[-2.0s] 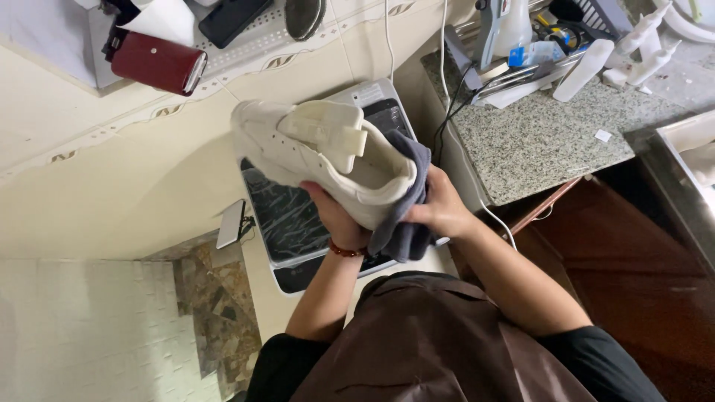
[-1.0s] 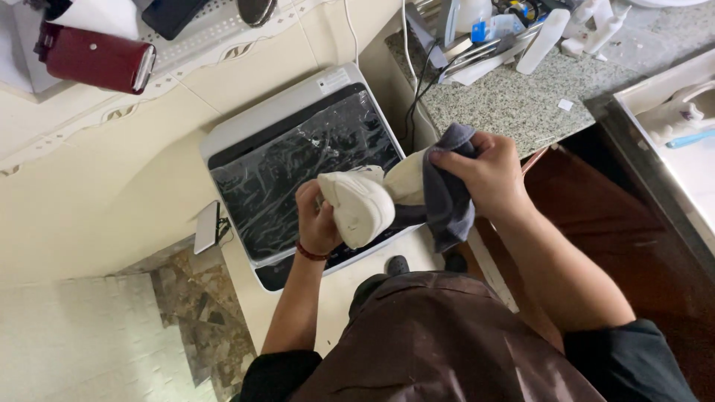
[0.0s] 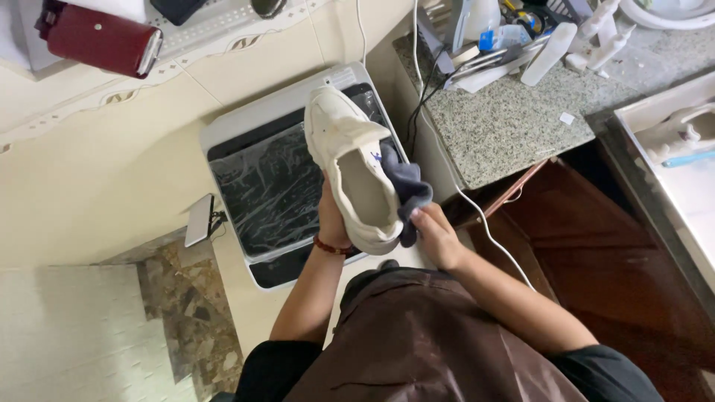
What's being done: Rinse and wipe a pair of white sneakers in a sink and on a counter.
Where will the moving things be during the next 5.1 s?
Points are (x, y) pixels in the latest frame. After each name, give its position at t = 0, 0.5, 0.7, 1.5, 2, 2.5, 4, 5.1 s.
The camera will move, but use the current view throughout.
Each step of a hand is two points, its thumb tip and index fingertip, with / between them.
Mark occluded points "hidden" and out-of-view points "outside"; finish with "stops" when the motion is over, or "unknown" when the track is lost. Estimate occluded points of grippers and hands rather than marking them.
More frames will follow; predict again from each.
white sneaker with blue logo: (352, 170) (377, 231) (369, 209) (341, 185) (321, 198) (364, 189) (263, 364) outside
gray-purple cloth: (409, 190) (392, 152) (398, 116) (437, 185) (445, 205) (449, 229) (366, 230) hidden
left hand: (329, 172)/(360, 158) (357, 190)/(390, 190) (344, 169)/(382, 168) (341, 185)/(372, 166) (338, 238)/(306, 222) (415, 257)/(330, 230) outside/(250, 366) outside
right hand: (418, 211)/(403, 215) (397, 155)/(383, 139) (398, 126)/(381, 121) (444, 232)/(421, 221) (430, 247)/(418, 229) (445, 255)/(428, 239) (346, 361)/(298, 318) outside

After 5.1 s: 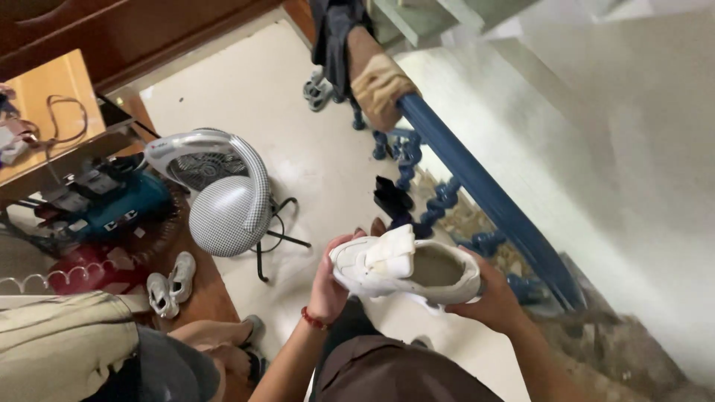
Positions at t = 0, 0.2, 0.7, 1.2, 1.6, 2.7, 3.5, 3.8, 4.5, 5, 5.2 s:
white sneaker with blue logo: (404, 268) (347, 208) (260, 77) outside outside (43, 37) (39, 81) (27, 72) hidden hidden hidden
left hand: (326, 254)/(352, 234) (273, 206)/(298, 191) (199, 84)/(218, 76) (173, 7)/(185, 4) (137, 7)/(146, 4) (80, 66)/(85, 71) (156, 63)/(163, 61) (164, 31)/(166, 29) outside outside outside
right hand: (445, 305)/(459, 245) (390, 238)/(393, 185) (299, 93)/(293, 45) outside outside (39, 8)/(38, 19) (29, 59)/(34, 71) (22, 52)/(24, 61) (161, 1)/(171, 9) (206, 56)/(213, 61) (227, 82)/(235, 87)

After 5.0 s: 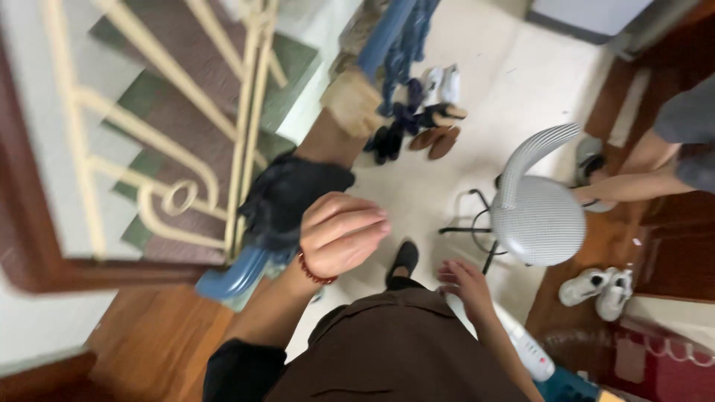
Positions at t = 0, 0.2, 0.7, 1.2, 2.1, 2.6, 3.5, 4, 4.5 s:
left hand: (388, 227)/(385, 224) (410, 128)/(414, 120) outside outside outside outside outside outside outside
right hand: (453, 261)/(444, 261) (476, 195)/(466, 198) (500, 85)/(491, 91) (589, 42)/(579, 49) outside outside outside outside outside

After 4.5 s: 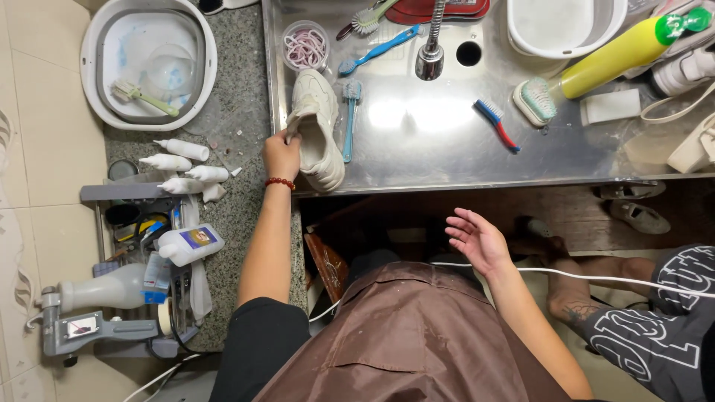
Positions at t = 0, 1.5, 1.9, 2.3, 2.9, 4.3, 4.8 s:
white sneaker with blue logo: (316, 130) (410, 109) (408, 115) (414, 129) (409, 129) (403, 133) (424, 114)
flexible chrome faucet sprayer: (430, 58) (428, 63) (425, 62) (418, 65) (433, 62) (425, 65) (425, 65)
left hand: (299, 134)/(295, 132) (404, 123)/(400, 105) (408, 116)/(409, 95) (418, 101)/(415, 98) (414, 85)/(406, 100) (400, 119)/(391, 103) (411, 123)/(410, 112)
right hand: (471, 212)/(457, 210) (440, 63)/(422, 25) (426, 75)/(419, 54) (419, 79)/(415, 52) (433, 74)/(427, 40) (433, 86)/(428, 85) (424, 138)/(436, 125)

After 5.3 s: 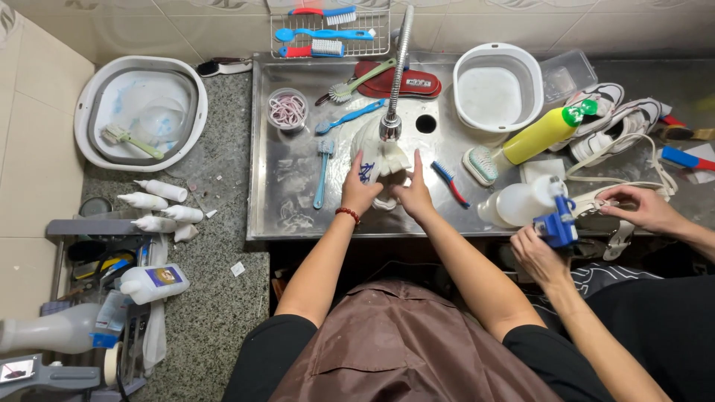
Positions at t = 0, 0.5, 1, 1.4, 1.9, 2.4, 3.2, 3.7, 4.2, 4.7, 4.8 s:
white sneaker with blue logo: (381, 163) (370, 167) (389, 171) (397, 187) (417, 179) (420, 187) (379, 164) (342, 165) (404, 172) (409, 180) (407, 184)
left hand: (380, 187)/(360, 150) (382, 189)/(351, 149) (400, 190)/(361, 152) (380, 172)/(364, 160) (385, 156)/(374, 145) (377, 149)/(378, 150) (333, 145)/(332, 141) (288, 175)/(291, 168) (347, 157)/(356, 160) (356, 146)/(366, 140) (356, 147)/(367, 142)
right hand: (394, 190)/(408, 161) (388, 187)/(384, 165) (408, 192)/(413, 171) (420, 195)/(414, 179) (454, 184)/(438, 181) (453, 197)/(450, 188) (418, 173)/(417, 161) (392, 153)/(379, 152) (461, 159)/(444, 162) (453, 174)/(460, 164) (422, 160)/(440, 130)

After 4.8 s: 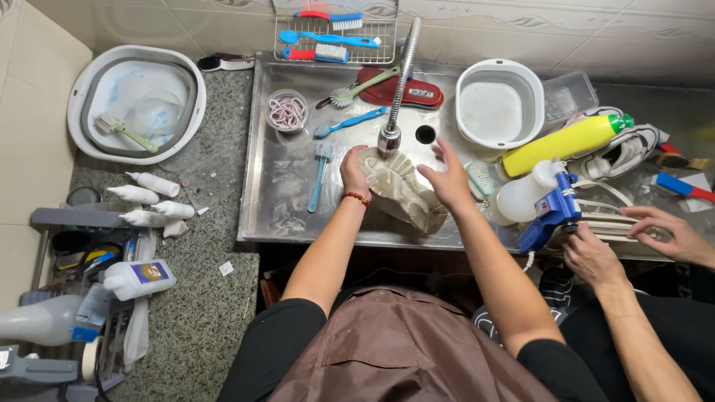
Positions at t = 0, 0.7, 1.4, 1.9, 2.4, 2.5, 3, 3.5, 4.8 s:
white sneaker with blue logo: (402, 190) (390, 172) (396, 173) (389, 173) (371, 177) (369, 177) (370, 171) (361, 176) (379, 178)
flexible chrome faucet sprayer: (390, 137) (375, 110) (396, 121) (391, 120) (382, 131) (382, 134) (379, 135) (392, 144) (375, 125)
left hand: (353, 149)/(365, 145) (359, 134)/(365, 130) (377, 138)/(381, 131) (365, 140)/(371, 131) (323, 157)/(332, 150) (319, 158)/(325, 153) (324, 152)/(325, 149) (307, 165)/(311, 158) (362, 158)/(353, 150)
right hand: (419, 168)/(439, 138) (371, 110)/(372, 88) (395, 125)/(394, 106) (391, 122)/(390, 103) (387, 135)/(390, 115) (386, 134)/(390, 114) (383, 136)/(387, 115) (394, 150)/(395, 132) (379, 123)/(381, 103)

